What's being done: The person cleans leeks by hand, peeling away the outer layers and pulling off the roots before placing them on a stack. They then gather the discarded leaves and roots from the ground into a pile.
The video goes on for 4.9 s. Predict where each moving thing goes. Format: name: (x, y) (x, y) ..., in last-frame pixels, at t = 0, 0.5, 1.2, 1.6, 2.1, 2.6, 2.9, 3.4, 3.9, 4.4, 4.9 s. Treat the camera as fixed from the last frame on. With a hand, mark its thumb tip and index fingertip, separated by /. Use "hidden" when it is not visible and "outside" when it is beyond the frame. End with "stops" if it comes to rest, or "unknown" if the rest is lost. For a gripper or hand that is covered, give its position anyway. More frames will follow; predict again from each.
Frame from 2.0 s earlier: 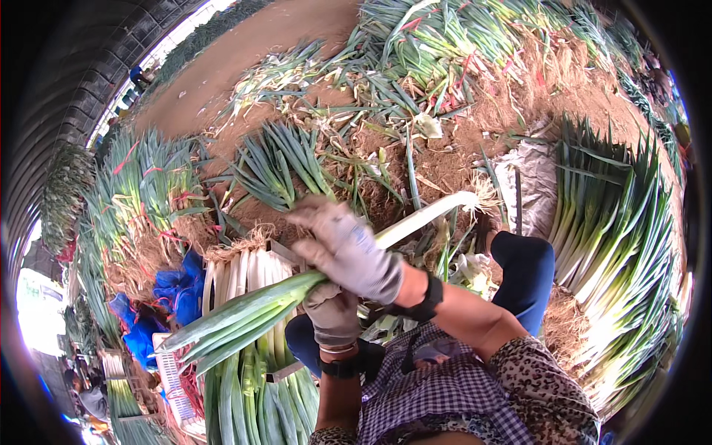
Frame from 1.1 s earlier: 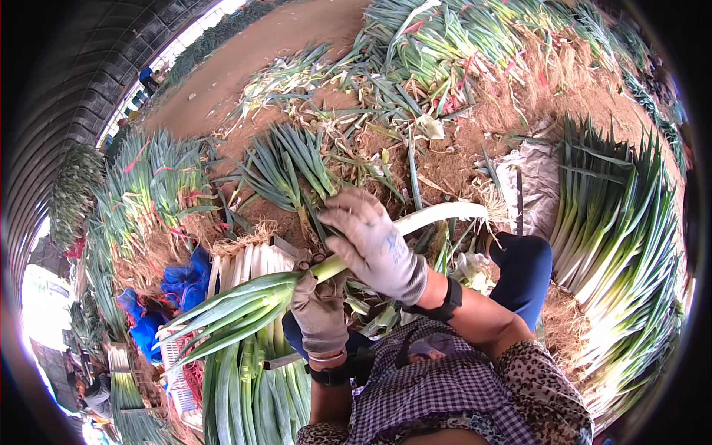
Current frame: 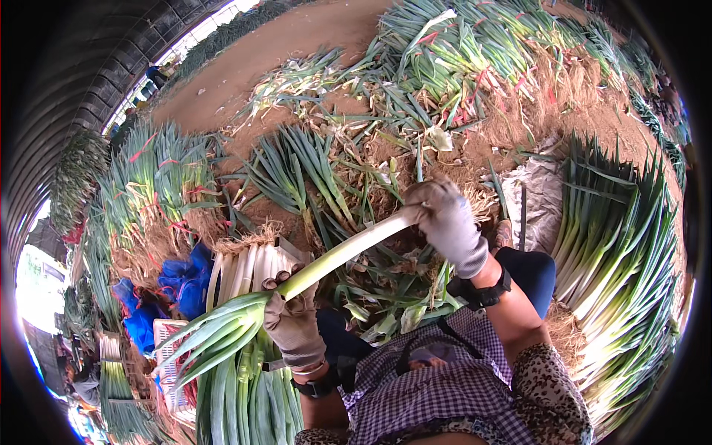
long leek with slender white stalk: (300, 283) (287, 273) (285, 276) (291, 281) (319, 286) (321, 271) (326, 279) (336, 290) (333, 275) (345, 287) (327, 291)
left hand: (276, 296)/(271, 283) (258, 288)/(265, 279) (273, 271)/(277, 272) (286, 272)/(299, 265) (299, 279)/(317, 269) (297, 259)/(313, 256) (309, 265)/(319, 262) (324, 279)/(335, 273) (333, 270)/(334, 263) (335, 282)/(333, 276) (325, 290)/(311, 277)
right hand: (406, 213)/(412, 205) (487, 153)/(484, 155) (444, 231)/(440, 193) (448, 192)/(452, 175) (332, 233)/(325, 219) (435, 233)/(400, 211) (404, 225)/(387, 203) (365, 223)/(367, 205) (455, 221)/(448, 200) (378, 230)/(385, 212) (445, 225)/(444, 209)

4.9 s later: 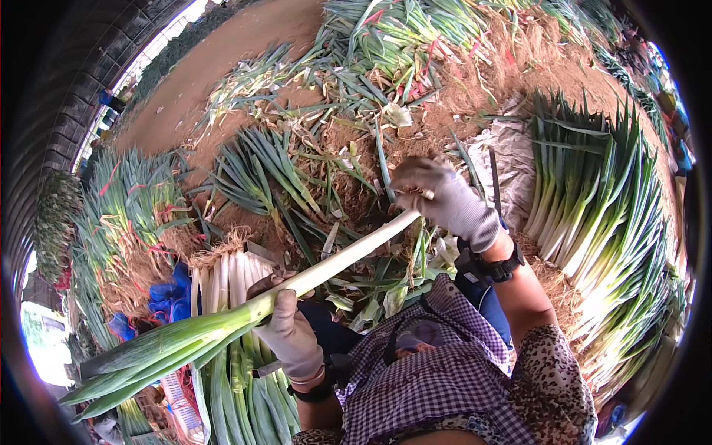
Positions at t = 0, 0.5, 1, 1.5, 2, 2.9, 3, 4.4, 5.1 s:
long leek with slender white stalk: (287, 291) (276, 295) (270, 292) (269, 291) (259, 325) (263, 369) (264, 369) (298, 286) (157, 322)
left hand: (283, 291)/(270, 280) (261, 298)/(256, 287) (245, 291)/(253, 292) (231, 292)/(248, 292) (236, 324)/(249, 325) (250, 371)/(252, 364) (249, 371)/(251, 364) (321, 327)/(303, 310) (167, 341)/(143, 310)
right hand: (400, 203)/(397, 187) (395, 208)/(395, 202) (399, 207)/(391, 187) (434, 153)/(433, 122) (318, 288)/(300, 266) (302, 238)/(300, 223) (309, 226)/(310, 213) (361, 237)/(336, 233) (332, 223)/(322, 225)

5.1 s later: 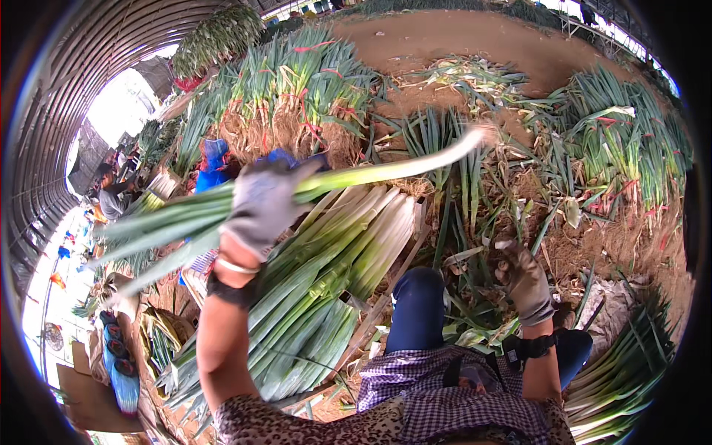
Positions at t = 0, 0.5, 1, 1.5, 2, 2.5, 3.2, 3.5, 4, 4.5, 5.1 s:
long leek with slender white stalk: (317, 184) (290, 244) (298, 242) hidden hidden hidden hidden hidden hidden hidden hidden
leek with thick pale stalk and loose skin: (475, 187) (475, 187) (475, 187) (475, 187) (475, 187) (469, 192) (479, 181) (483, 174) (492, 172) (526, 179) (542, 217)
left hand: (305, 205)/(317, 162) (289, 251)/(282, 259) (297, 253)/(291, 255) (433, 203)/(434, 198) (454, 217)/(460, 218) (456, 222)/(456, 220) (462, 227)/(462, 227) (465, 229)/(467, 229) (478, 230)/(478, 228) (457, 230)/(454, 224) (507, 210)/(522, 219)
right hand: (525, 250)/(510, 244) (486, 259)/(479, 257) (434, 261)/(428, 257) (497, 270)/(491, 275) (476, 241)/(475, 240) (457, 240)/(469, 239) (469, 228)/(469, 232) (473, 220)/(474, 228) (484, 227)/(478, 225) (513, 255)/(510, 253) (535, 324)/(530, 313)

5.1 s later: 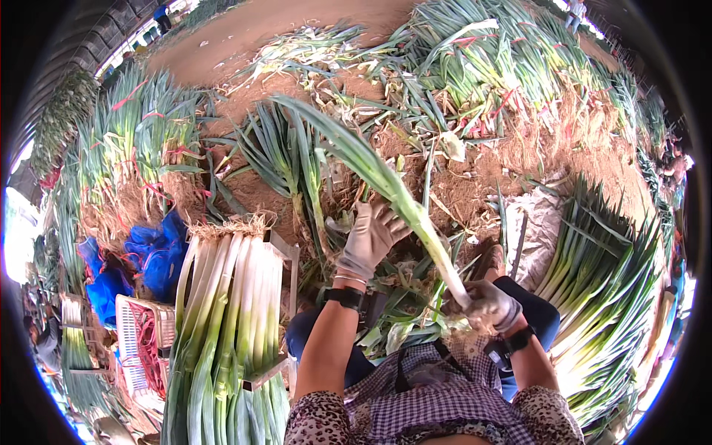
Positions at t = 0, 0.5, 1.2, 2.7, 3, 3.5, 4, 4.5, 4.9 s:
leek with thick pale stalk and loose skin: (414, 214) (356, 234) (344, 260) (336, 250) (303, 234) (293, 230) (290, 227) (292, 230) (297, 223)
left hand: (370, 204)/(395, 199) (354, 228)/(350, 216) (358, 244)/(352, 235) (336, 226)/(348, 210) (303, 218)/(318, 202) (306, 217)/(301, 205) (312, 208)/(305, 200) (333, 209)/(333, 214) (338, 207)/(336, 211)
right hand: (461, 307)/(450, 294) (365, 241)/(370, 224) (416, 273)/(422, 277) (374, 233)/(373, 235) (399, 261)/(407, 249) (412, 262)/(411, 259) (379, 298)/(380, 289) (390, 296)/(394, 297) (403, 308)/(411, 312)

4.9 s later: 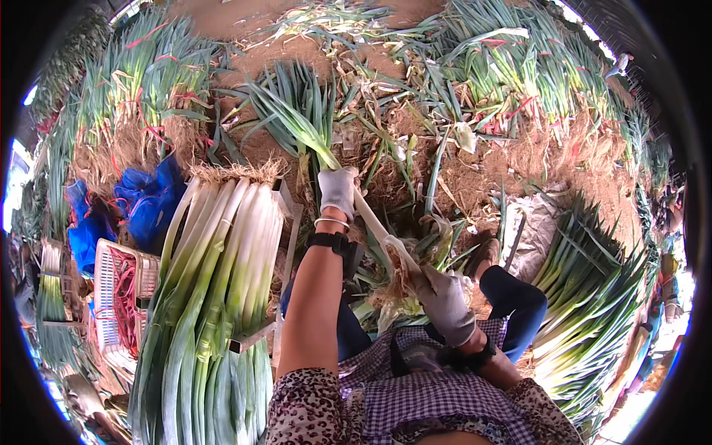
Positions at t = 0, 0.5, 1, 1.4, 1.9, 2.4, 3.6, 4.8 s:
leek with thick pale stalk and loose skin: (332, 162) (350, 177) (343, 157) (352, 170) (343, 175) (316, 160) (318, 182) (467, 47)
left hand: (356, 167)/(353, 171) (374, 188)/(369, 189) (360, 165)/(358, 171) (378, 177)/(374, 181) (368, 190)/(365, 192) (352, 166)/(349, 169) (351, 183)/(349, 188) (426, 97)/(377, 24)
right hand: (414, 276)/(420, 281) (435, 293)/(439, 301) (402, 256)/(409, 242) (433, 231)/(433, 220) (409, 271)/(409, 272) (470, 237)/(479, 223) (534, 235)/(522, 227) (587, 143)/(562, 99)

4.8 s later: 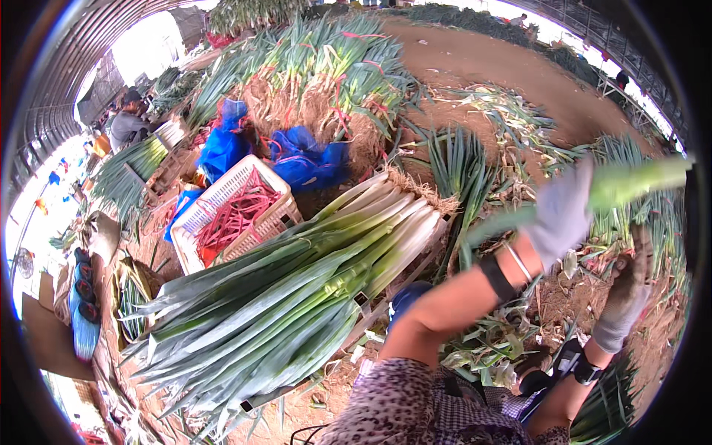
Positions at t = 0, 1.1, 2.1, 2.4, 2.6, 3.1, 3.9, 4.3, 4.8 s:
leek with dirty brown-skinned stalk: (472, 228) (472, 228) (484, 219) (501, 242) (519, 239) (512, 235) (487, 231) (507, 241) (500, 232)
left hand: (583, 204)/(580, 160) (292, 242)/(289, 228) (473, 226)/(473, 225) (490, 232)/(489, 229) (490, 243)/(486, 245) (508, 241)/(508, 238) (492, 222)/(485, 213) (501, 228)/(504, 221) (499, 225)/(502, 219)
right hand: (641, 252)/(638, 229) (466, 301)/(464, 300) (443, 282)/(449, 279) (488, 313)/(487, 310) (512, 323)/(511, 313) (508, 284)/(524, 265) (504, 308)/(523, 286) (495, 263)/(500, 255) (508, 275)/(517, 264)

